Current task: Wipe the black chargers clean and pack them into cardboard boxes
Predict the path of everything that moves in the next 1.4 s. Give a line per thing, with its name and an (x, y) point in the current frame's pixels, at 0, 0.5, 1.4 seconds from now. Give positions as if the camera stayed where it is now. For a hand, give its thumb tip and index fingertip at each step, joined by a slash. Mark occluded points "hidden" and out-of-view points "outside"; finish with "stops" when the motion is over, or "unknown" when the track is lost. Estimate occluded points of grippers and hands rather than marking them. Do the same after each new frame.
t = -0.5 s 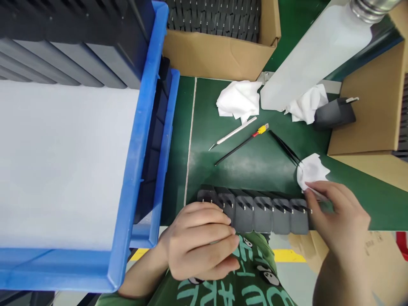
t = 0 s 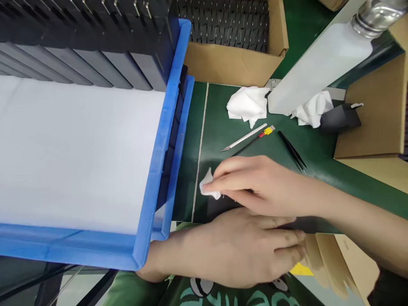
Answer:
white wiping cloth: (209, 185) (254, 186) (294, 164)
group of black chargers: (222, 207) (229, 202) (234, 207)
left hand: (286, 255)/(300, 244) (287, 246)/(297, 227) unknown
right hand: (226, 182)/(202, 196) (266, 195)/(252, 208) (321, 169)/(301, 160)

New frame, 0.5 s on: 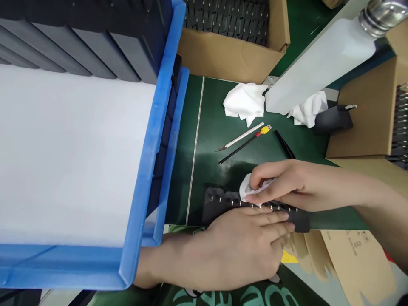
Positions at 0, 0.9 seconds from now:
white wiping cloth: (251, 189) (291, 166)
group of black chargers: (224, 205) (231, 211)
right hand: (264, 198)/(249, 212) (317, 171)/(298, 162)

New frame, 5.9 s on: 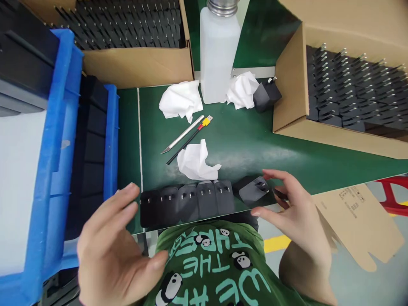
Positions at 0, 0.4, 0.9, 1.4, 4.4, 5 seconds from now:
black tweezers: (278, 195) (263, 201) (272, 209) (265, 208) (260, 157) (260, 157)
group of black chargers: (224, 196) (230, 198) (222, 201) (226, 201) (251, 157) outside
right hand: (249, 205)/(260, 174) (250, 211)/(246, 169) (255, 205)/(252, 183) (246, 204)/(239, 174) unknown

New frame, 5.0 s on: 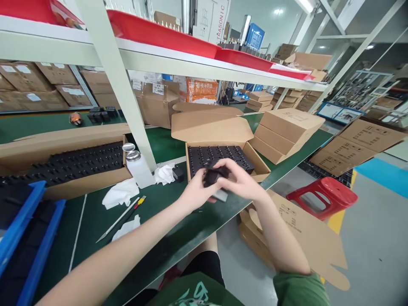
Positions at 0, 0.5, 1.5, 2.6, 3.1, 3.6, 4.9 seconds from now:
group of black chargers: (215, 180) (249, 168) (241, 169) (243, 170) (255, 170) hidden hidden
left hand: (225, 179)/(216, 171) (244, 161)/(240, 159) (239, 165)/(234, 165) (239, 175)/(237, 171) (213, 169)/(209, 166) (146, 287)/(138, 236) (163, 259)/(161, 235)
right hand: (216, 183)/(214, 168) (255, 167)/(254, 163) (244, 165)/(244, 162) (250, 168)/(248, 163) (252, 166)/(254, 166) unknown

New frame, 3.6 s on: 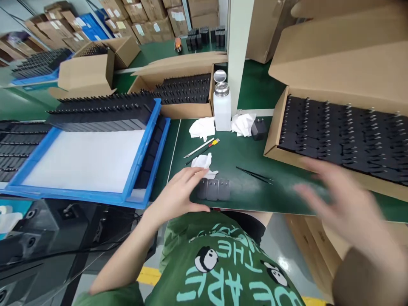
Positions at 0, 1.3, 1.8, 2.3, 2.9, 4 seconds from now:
group of black chargers: (213, 190) (217, 191) (184, 176) (187, 180) (245, 173) (334, 166)
left hand: (209, 209)/(210, 171) (223, 199)/(226, 180) (168, 145)/(194, 157) (179, 148)/(202, 159) (244, 145)/(246, 152) (373, 157)/(339, 151)

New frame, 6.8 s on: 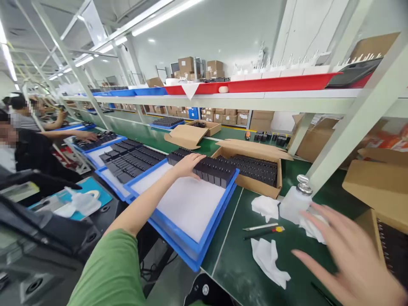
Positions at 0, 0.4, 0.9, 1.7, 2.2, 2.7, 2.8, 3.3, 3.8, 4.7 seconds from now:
white wiping cloth: (268, 260) (268, 260) (268, 260) (268, 260) (268, 260) (268, 260) (268, 260) (268, 260) (300, 246) outside
group of black chargers: (222, 174) (222, 174) (218, 178) (212, 170) outside (291, 305) outside outside outside (296, 298)
group of black chargers: (205, 168) (205, 168) (204, 172) (201, 168) (203, 169) (238, 258) (255, 301) (257, 277) (257, 273) (240, 261)
left hand: (203, 169)/(205, 159) (203, 175)/(207, 159) (206, 178)/(209, 169) (207, 178)/(208, 166) (212, 178)/(208, 164) unknown
right hand: (278, 239)/(280, 202) (211, 180)/(218, 165) (207, 180)/(215, 170) (206, 178)/(214, 163) outside/(280, 283) outside/(295, 279) outside/(320, 290) (287, 267)/(281, 252) (306, 255)/(307, 257) outside

